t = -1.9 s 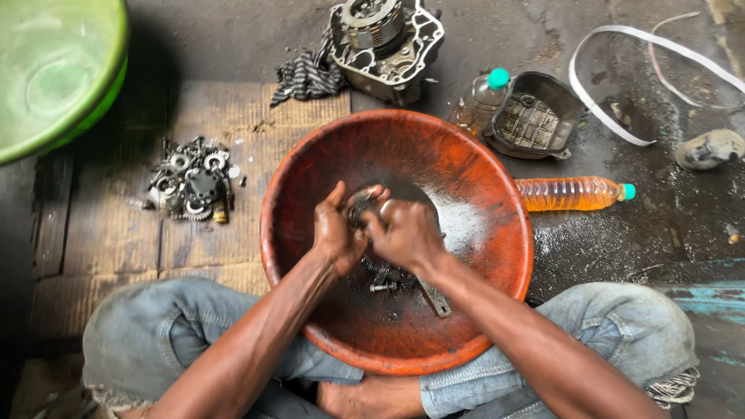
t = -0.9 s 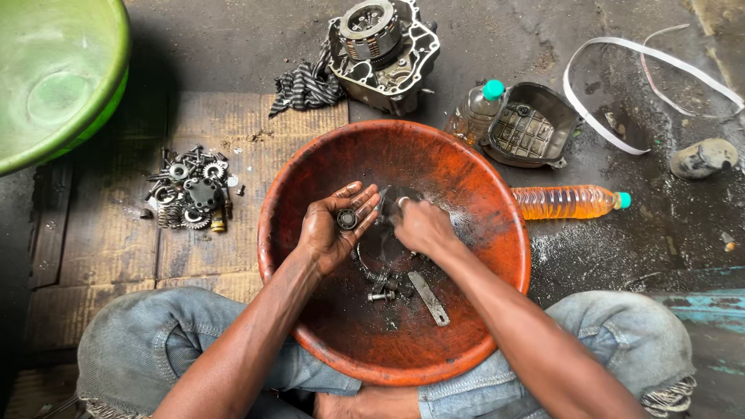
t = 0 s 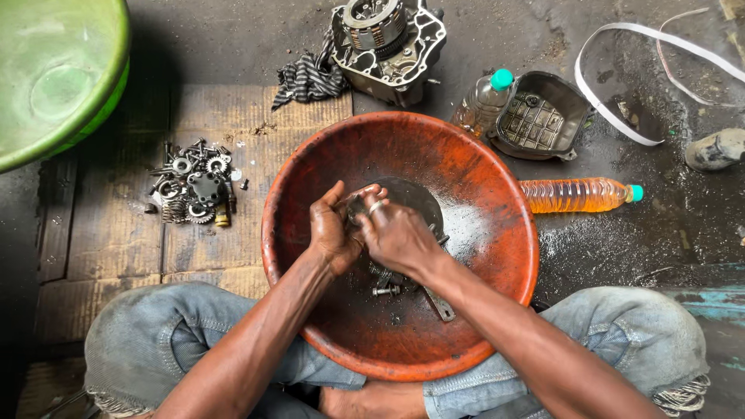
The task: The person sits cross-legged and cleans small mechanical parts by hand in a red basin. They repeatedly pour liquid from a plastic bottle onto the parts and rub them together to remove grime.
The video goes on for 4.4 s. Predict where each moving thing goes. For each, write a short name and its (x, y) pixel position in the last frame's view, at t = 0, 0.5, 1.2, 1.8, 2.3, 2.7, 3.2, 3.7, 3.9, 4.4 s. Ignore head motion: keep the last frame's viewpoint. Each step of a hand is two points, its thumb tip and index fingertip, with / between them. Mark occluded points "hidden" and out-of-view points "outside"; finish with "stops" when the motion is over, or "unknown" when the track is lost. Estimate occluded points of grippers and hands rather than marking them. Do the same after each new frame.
small round metal bearing: (353, 216) (353, 219) (355, 224) (345, 216) (335, 209) (345, 216) (346, 218) (349, 221) stops
small scrubbing brush: (360, 206) hidden hidden (405, 200) (373, 197) (357, 211) (363, 208) (370, 204) (388, 194) (362, 206)
left hand: (336, 182)/(375, 188) (332, 181)/(374, 193) (335, 183)/(376, 198) (354, 191)/(340, 204) (320, 163)/(362, 168) (334, 172)/(386, 181) (334, 173)/(391, 184) (338, 165)/(393, 177) (335, 170)/(387, 178) (339, 171)/(391, 182)
right hand: (368, 228)/(375, 212) (362, 226)/(360, 205) (364, 239)/(363, 219) (409, 202)/(420, 192) (380, 208)/(381, 200) (353, 223)/(372, 201) (352, 224)/(364, 209) (369, 211)/(380, 189) (387, 205)/(389, 194) (362, 215)/(368, 222)

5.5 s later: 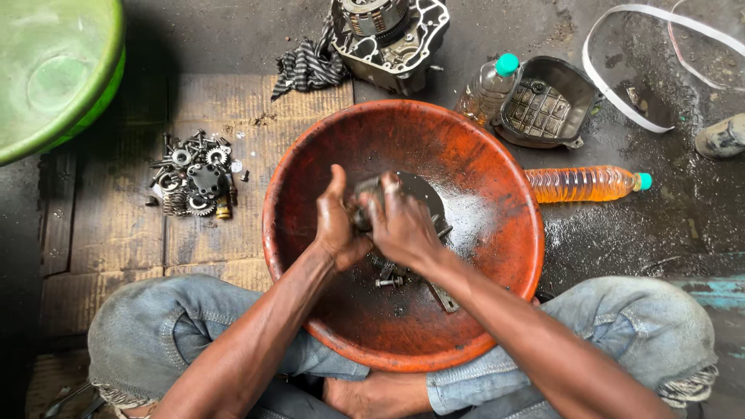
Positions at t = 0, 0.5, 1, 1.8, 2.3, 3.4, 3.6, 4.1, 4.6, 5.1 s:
small round metal bearing: (359, 216) (348, 209) (348, 208) (351, 211) hidden (376, 228) (382, 225) (383, 217) stops
small scrubbing brush: (368, 190) (356, 205) (365, 202) (405, 195) (409, 244) stops
clear, nearly empty plastic bottle with teal cap: (489, 90) (489, 90) (489, 90) (489, 90) (489, 90) (511, 121) (510, 115) (479, 139) stops
left hand: (330, 166)/(388, 181) (327, 159)/(388, 167) (324, 158)/(382, 160) (342, 159)/(383, 157) (362, 208)/(350, 190) (380, 218)/(379, 216) (381, 222)/(378, 212) (384, 221)/(380, 208) (382, 219)/(381, 204) (384, 211)/(368, 207)
right hand: (364, 203)/(368, 191) (349, 218)/(361, 184) (364, 210)/(381, 170) (391, 201)/(409, 170) (487, 150)/(480, 135) (511, 119)/(499, 126) (477, 145)/(488, 133) (442, 172)/(459, 129) (444, 177)/(461, 136) (441, 180)/(456, 141)

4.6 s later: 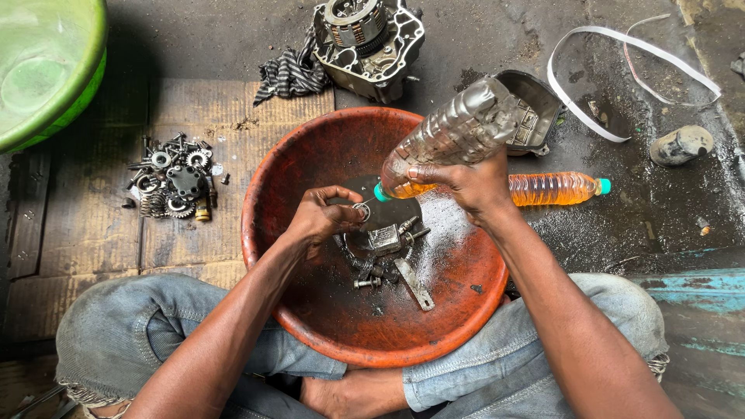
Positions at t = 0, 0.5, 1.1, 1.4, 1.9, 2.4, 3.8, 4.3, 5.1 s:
small round metal bearing: (361, 212) (357, 210) (356, 210) (357, 210) (357, 204) (341, 203) (342, 188) (345, 183) (365, 169)
clear, nearly empty plastic bottle with teal cap: (448, 136) (446, 136) (445, 135) (448, 136) (454, 129) (449, 130) (462, 95) stops
left hand: (359, 216)/(358, 203) (361, 209)/(346, 204) (356, 209)/(331, 197) (358, 208)/(331, 196) (352, 207)/(350, 196) (328, 172)/(364, 186) (349, 189)/(342, 179) (346, 192)/(349, 173) (355, 178)/(355, 158)
right hand: (415, 173)/(431, 136) (412, 176)/(426, 141) (410, 174)/(424, 137) (411, 175)/(426, 137) (416, 167)/(433, 128) (412, 161)/(434, 123) (475, 80)/(457, 80) (461, 128)/(456, 125) (412, 181)/(423, 170)

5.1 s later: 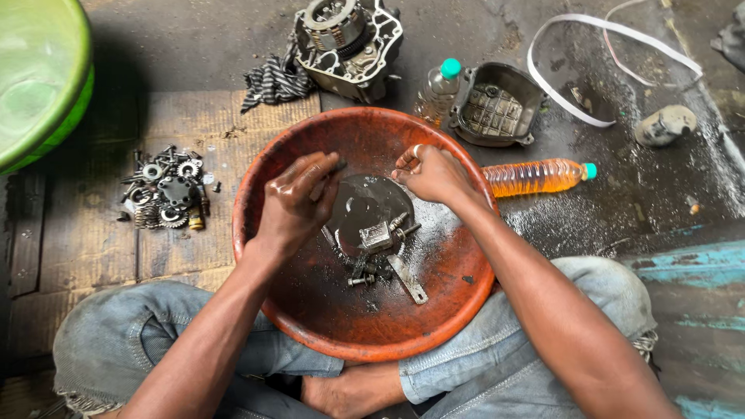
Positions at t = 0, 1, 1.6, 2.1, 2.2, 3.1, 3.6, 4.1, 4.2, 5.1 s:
small round metal bearing: (338, 166) (325, 175) (327, 175) (330, 177) (293, 152) (191, 163) (142, 168) stops
left hand: (334, 178)/(332, 158) (330, 184)/(320, 138) (333, 179)/(331, 150) (332, 178)/(330, 151) (290, 167)/(282, 131) (213, 144)/(210, 137) (362, 263)/(351, 238) (370, 237)/(363, 220) (363, 231)/(355, 218) (342, 197)/(350, 188)
right hand: (395, 179)/(406, 169) (393, 186)/(401, 174) (392, 190)/(400, 177) (390, 199)/(396, 180) (394, 200)/(398, 182) (398, 207)/(401, 187) (403, 235)/(381, 213) (417, 236)/(407, 229) (418, 237)/(402, 221) (389, 192)/(387, 184)

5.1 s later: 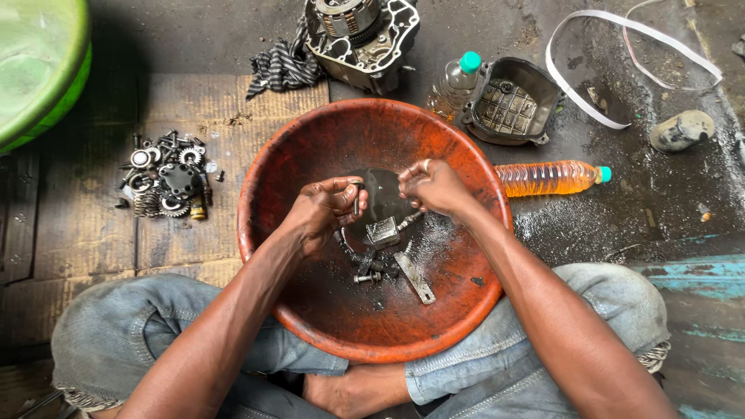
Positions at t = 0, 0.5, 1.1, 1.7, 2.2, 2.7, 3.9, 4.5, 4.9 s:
small scrubbing brush: (382, 232) (384, 235) (368, 183) (375, 198) (372, 201) (369, 200) (375, 185) (388, 185) (401, 189)
short metal fitting: (355, 200) (351, 185) (352, 198) (349, 195) (350, 199) (351, 203) (358, 199) hidden hidden
silver bolt: (367, 277) (367, 277) (367, 277) (367, 277) (367, 277) (367, 277) (367, 277) (373, 262) (377, 251)
left hand: (354, 193)/(362, 183) (345, 184)/(353, 180) (349, 187)/(357, 187) (342, 195)/(350, 191) (340, 185)/(350, 188) (359, 211)/(365, 166) (352, 211)/(362, 158) (378, 280)/(383, 276) (383, 250)/(392, 240)
right hand: (402, 189)/(400, 180) (407, 245)/(389, 220) (376, 196)/(371, 178) (372, 210)/(376, 203) (367, 218)/(377, 206) (394, 200)/(372, 188) (406, 190)/(383, 178) (393, 195)/(391, 184) (394, 198)/(400, 185)

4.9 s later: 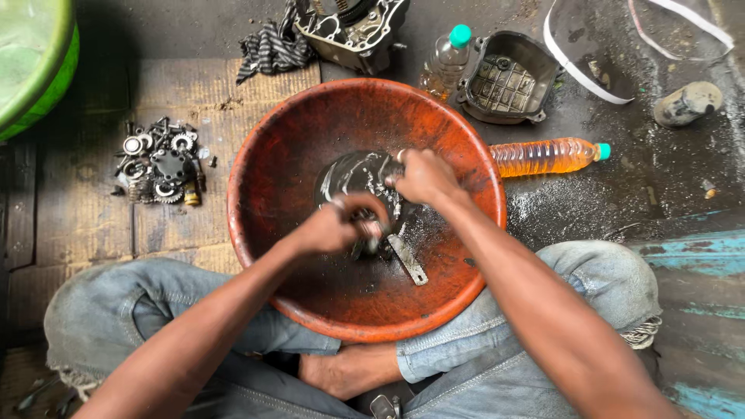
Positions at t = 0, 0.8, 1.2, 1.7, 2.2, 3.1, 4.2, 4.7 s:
small scrubbing brush: (393, 173) (356, 177) (384, 168) (339, 184) (344, 183) (362, 191) hidden (402, 167)
short metal fitting: hidden hidden hidden hidden hidden (338, 188) hidden (374, 200)
silver bolt: (371, 236) (346, 192) (344, 190) (329, 184) (337, 179) (342, 171) (345, 175) (337, 173)
left hand: (375, 234)/(384, 224) (346, 185)/(355, 171) (337, 163)/(358, 161) (319, 165)/(337, 174) (324, 158)/(343, 170) (296, 145)/(340, 169) (319, 146)/(363, 180) (337, 181)/(333, 172)
right hand: (388, 184)/(395, 171) (365, 184)/(360, 166) (386, 173)/(386, 166) (336, 206)/(340, 193) (347, 200)/(353, 182) (394, 186)/(366, 177) (370, 212)/(345, 206) (406, 171)/(410, 155)

